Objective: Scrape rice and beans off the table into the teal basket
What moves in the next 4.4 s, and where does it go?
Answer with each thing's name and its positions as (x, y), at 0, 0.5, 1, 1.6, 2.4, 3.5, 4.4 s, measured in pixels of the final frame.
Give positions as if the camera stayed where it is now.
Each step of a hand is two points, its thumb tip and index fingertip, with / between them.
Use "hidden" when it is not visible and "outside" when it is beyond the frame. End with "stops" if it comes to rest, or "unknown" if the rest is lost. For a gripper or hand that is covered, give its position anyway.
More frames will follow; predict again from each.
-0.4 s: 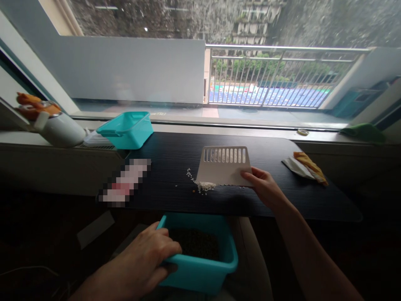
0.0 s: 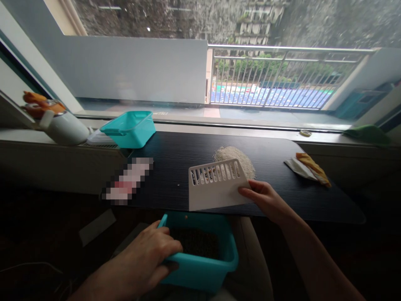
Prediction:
white slotted plastic scraper: (218, 184) (237, 165) (238, 166) (229, 173) (246, 156) (238, 163) (230, 168)
left hand: (165, 266)/(173, 269) (167, 264)/(176, 267) (169, 263)/(176, 266) (169, 263)/(175, 267) (167, 264)/(176, 267) (169, 263)/(180, 263) (169, 263)/(176, 267)
right hand: (240, 187)/(234, 183) (251, 172)/(249, 169) (253, 174)/(250, 171) (248, 181)/(243, 177) (258, 165)/(257, 162) (254, 170)/(251, 167) (248, 175)/(244, 172)

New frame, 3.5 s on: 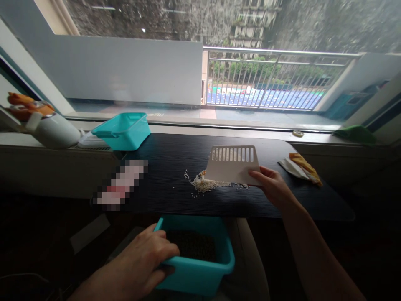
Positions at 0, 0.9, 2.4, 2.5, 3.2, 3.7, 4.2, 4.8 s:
white slotted plastic scraper: (233, 165) (225, 170) (239, 170) (237, 165) (231, 168) (234, 172) (233, 179) (238, 189)
right hand: (248, 172)/(246, 168) (242, 176)/(239, 173) (254, 180)/(251, 176) (253, 175)/(251, 172) (247, 176)/(245, 172) (250, 180)/(247, 176) (253, 190)/(248, 185) (252, 203)/(248, 197)

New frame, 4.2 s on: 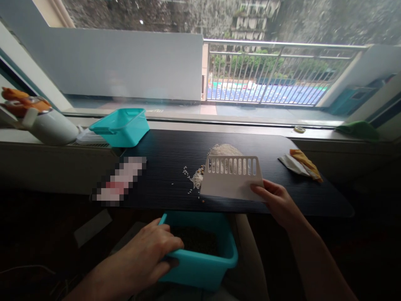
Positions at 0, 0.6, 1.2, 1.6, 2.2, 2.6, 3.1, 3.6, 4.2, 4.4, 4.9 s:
white slotted plastic scraper: (232, 176) (237, 186) (231, 166) (226, 166) (216, 168) (197, 179) (231, 158) (226, 165) (229, 167) (226, 165) (178, 169)
teal plastic basket with beans: (196, 249) (200, 250) (198, 249) (198, 249) (191, 249) (175, 247) (182, 247) (185, 247) (186, 247) (186, 247) (172, 246)
left hand: (168, 262)/(178, 261) (170, 264)/(180, 264) (170, 262)/(181, 262) (170, 260)/(181, 261) (163, 260)/(174, 260) (143, 259)/(154, 263) (152, 260)/(162, 262) (158, 260)/(169, 259) (160, 258)/(171, 258) (160, 258)/(170, 260) (142, 258)/(154, 259)
right hand: (252, 187)/(248, 182) (251, 199)/(247, 194) (246, 176)/(243, 173) (241, 173)/(238, 172) (232, 176)/(228, 174) (214, 185)/(210, 183) (244, 166)/(243, 163) (240, 172)/(239, 169) (244, 174)/(242, 170) (242, 173)/(239, 169) (198, 179)/(194, 179)

